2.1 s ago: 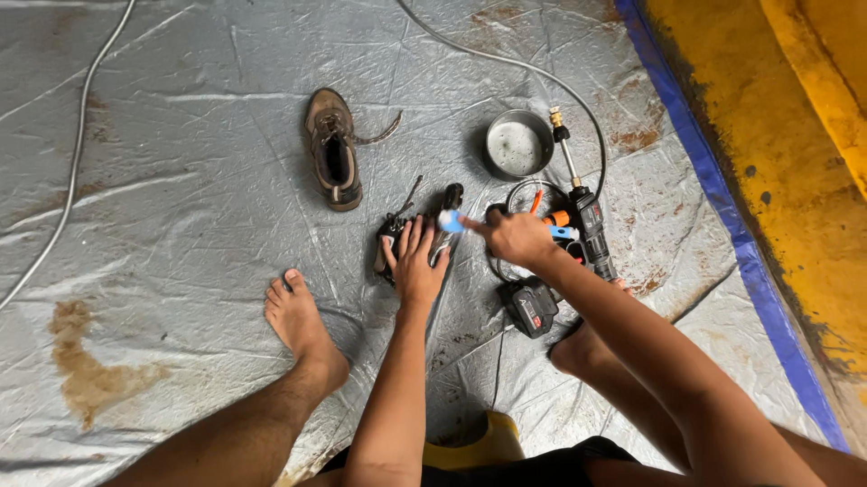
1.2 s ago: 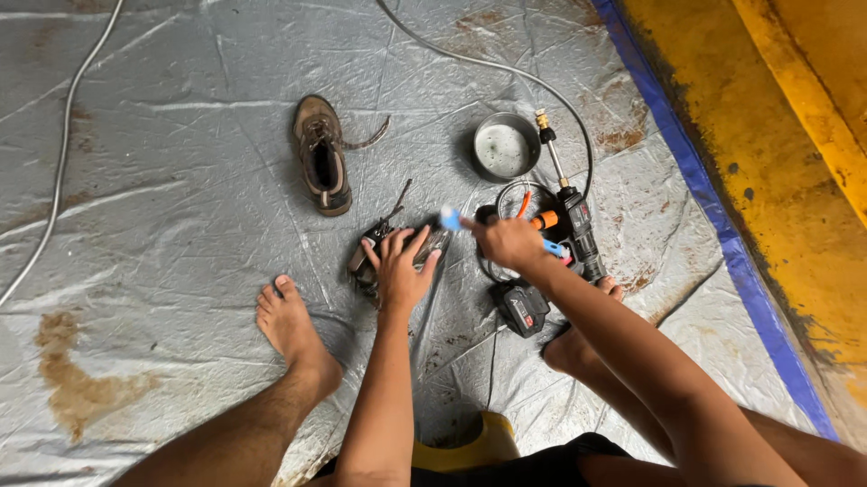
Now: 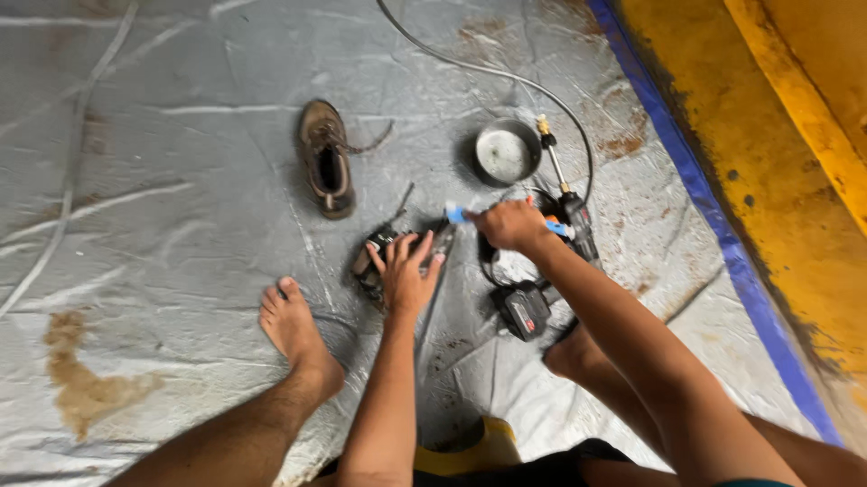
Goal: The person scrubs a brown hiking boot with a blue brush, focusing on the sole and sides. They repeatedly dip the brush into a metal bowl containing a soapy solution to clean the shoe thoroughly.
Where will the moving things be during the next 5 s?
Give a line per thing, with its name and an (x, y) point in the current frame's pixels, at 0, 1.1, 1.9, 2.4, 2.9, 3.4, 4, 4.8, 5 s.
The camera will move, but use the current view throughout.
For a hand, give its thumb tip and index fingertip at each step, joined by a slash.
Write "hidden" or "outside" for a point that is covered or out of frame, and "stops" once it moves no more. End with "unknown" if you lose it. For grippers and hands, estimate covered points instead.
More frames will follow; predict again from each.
brown hiking boot: (402, 254) (404, 252) (429, 226) (426, 231) (407, 233) (400, 237) (412, 238) (436, 233) (435, 223)
blue scrub brush: (505, 222) (505, 226) (487, 217) (498, 239) (467, 260) (449, 266) (474, 266) (492, 201) (521, 174)
left hand: (438, 260)/(431, 234) (441, 255)/(431, 232) (445, 245)/(418, 209) (453, 235)/(437, 205) (414, 231)/(406, 212) (385, 222)/(388, 215) (404, 218)/(403, 214) (475, 239)/(435, 204) (455, 232)/(418, 201)
right hand: (484, 223)/(480, 225) (479, 228)/(470, 222) (452, 222)/(451, 195) (478, 216)/(475, 251) (448, 237)/(458, 275) (430, 236)/(434, 274) (453, 241)/(465, 277) (431, 220)/(472, 231) (451, 197)/(498, 196)

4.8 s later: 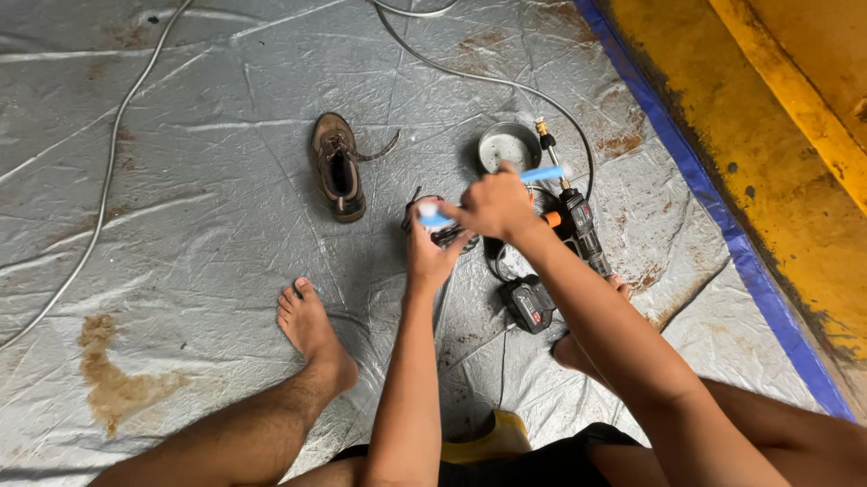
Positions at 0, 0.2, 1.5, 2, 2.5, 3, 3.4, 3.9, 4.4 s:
brown hiking boot: (439, 227) (437, 219) (456, 255) stops
blue scrub brush: (490, 195) (516, 168) (508, 234) (503, 215) (509, 226) (501, 236) (495, 217) (497, 213) (508, 197)
left hand: (476, 231)/(436, 200) (457, 227)/(421, 199) (466, 223)/(446, 201) (452, 224)/(438, 205) (447, 223)/(434, 204) (446, 225)/(432, 207) (445, 225)/(430, 208) (448, 224)/(432, 205) (459, 223)/(442, 202)
right hand: (433, 214)/(473, 225) (451, 192)/(496, 191) (483, 208)/(482, 239) (467, 203)/(488, 221) (476, 208)/(496, 232) (471, 211)/(480, 238) (460, 201)/(478, 225) (461, 198)/(483, 221) (462, 188)/(492, 200)

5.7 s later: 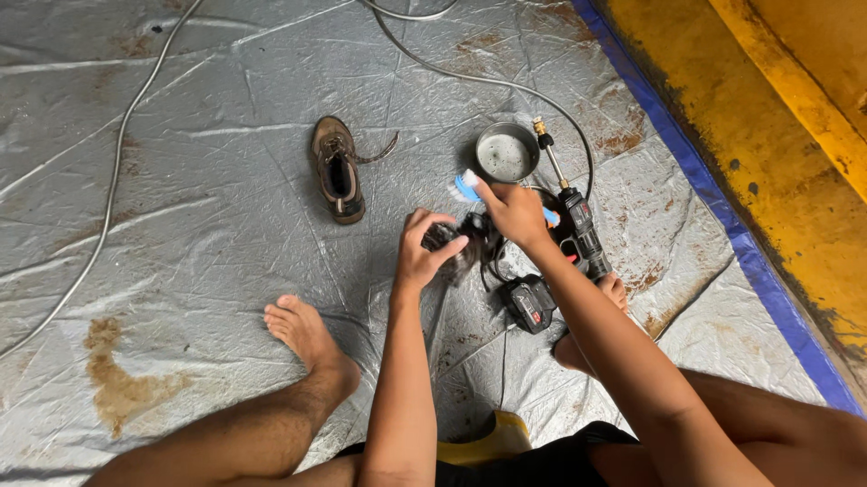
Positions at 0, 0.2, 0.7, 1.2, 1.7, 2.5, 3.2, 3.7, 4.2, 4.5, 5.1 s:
brown hiking boot: (450, 241) (434, 239) (418, 226) stops
blue scrub brush: (505, 203) (491, 209) (473, 217) (475, 205) (472, 219) (467, 217) (479, 245) (478, 242) (474, 214) (478, 234) (469, 249)
left hand: (468, 242)/(451, 226) (446, 221)/(424, 222) (399, 201)/(411, 195) (404, 202)/(415, 197) (395, 201)/(407, 197) (395, 204)/(404, 201) (404, 203)/(411, 198) (400, 202)/(409, 198) (409, 198)/(423, 185) (398, 201)/(415, 187) (406, 199)/(411, 201)
right hand: (472, 182)/(489, 214) (458, 189)/(476, 221) (443, 197)/(464, 222) (439, 181)/(455, 217) (438, 192)/(451, 224) (430, 195)/(451, 230) (457, 217)/(461, 250) (453, 212)/(462, 249) (444, 194)/(457, 213) (458, 205)/(464, 237) (453, 220)/(452, 258)

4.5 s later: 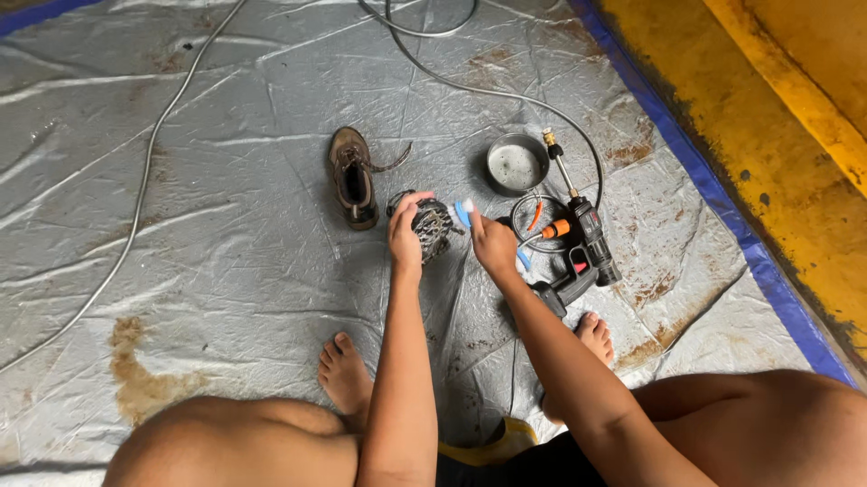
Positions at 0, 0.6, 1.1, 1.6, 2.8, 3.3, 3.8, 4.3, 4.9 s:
brown hiking boot: (428, 227) (429, 230) (426, 228) (432, 227) (449, 233) (453, 236) (459, 246) (452, 246) (439, 242)
blue scrub brush: (490, 238) (481, 253) (479, 255) (486, 247) (502, 205) (503, 197) (511, 191) (505, 198) (481, 199)
left hand: (414, 204)/(431, 191) (421, 202)/(427, 204) (417, 202)/(417, 205) (406, 197)/(416, 195) (462, 236)/(446, 204) (454, 237)/(446, 204) (451, 242)/(457, 185) (437, 233)/(442, 180) (417, 197)/(425, 177)
right hand: (471, 210)/(477, 241) (466, 225)/(464, 262) (466, 227)/(465, 265) (460, 219)/(466, 250) (460, 201)/(483, 211) (462, 207)/(480, 207) (466, 192)/(485, 201) (461, 190)/(483, 201) (434, 212)/(456, 206)

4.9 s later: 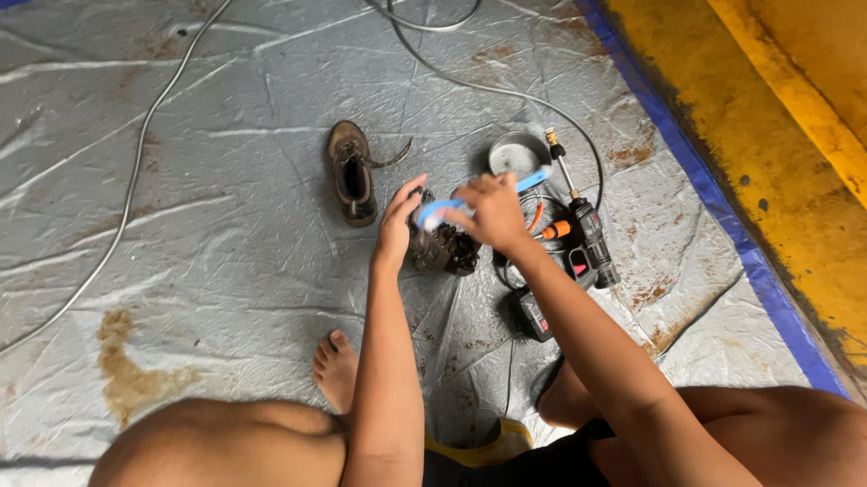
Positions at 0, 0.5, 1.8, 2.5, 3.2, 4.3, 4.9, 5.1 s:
blue scrub brush: (482, 199) (488, 189) (493, 188) (485, 206) (492, 222) (472, 224) (477, 241) (463, 245)
left hand: (417, 196)/(425, 176) (414, 196)/(429, 181) (417, 202)/(431, 184) (420, 201)/(437, 190) (408, 195)/(428, 190) (414, 194)/(422, 189) (418, 196)/(414, 190) (411, 193)/(408, 187)
right hand: (435, 212)/(456, 205) (440, 201)/(464, 195) (446, 196)/(484, 189) (450, 199)/(474, 208) (459, 205)/(479, 228) (442, 219)/(459, 231) (454, 243)/(471, 250) (449, 277)/(448, 246)

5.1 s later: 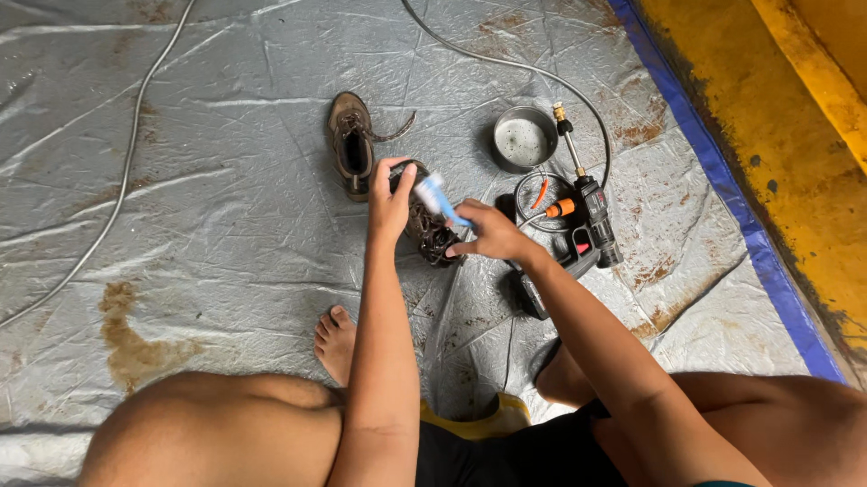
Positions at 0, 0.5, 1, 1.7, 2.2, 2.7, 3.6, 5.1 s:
blue scrub brush: (463, 222) (458, 219) (471, 225) (458, 231) (462, 226) (469, 231) (483, 193) (484, 184)
left hand: (410, 167)/(407, 161) (411, 166)/(409, 161) (411, 166)/(410, 159) (414, 167)/(412, 158) (436, 169)/(429, 158) (432, 173)/(427, 160) (421, 179)/(421, 168) (435, 159)/(430, 145)
right hand: (449, 254)/(448, 223) (443, 228)/(444, 221) (454, 236)/(456, 228) (438, 234)/(439, 228) (442, 238)/(439, 230) (445, 245)/(445, 236) (453, 174)/(463, 196) (469, 162)/(468, 188)

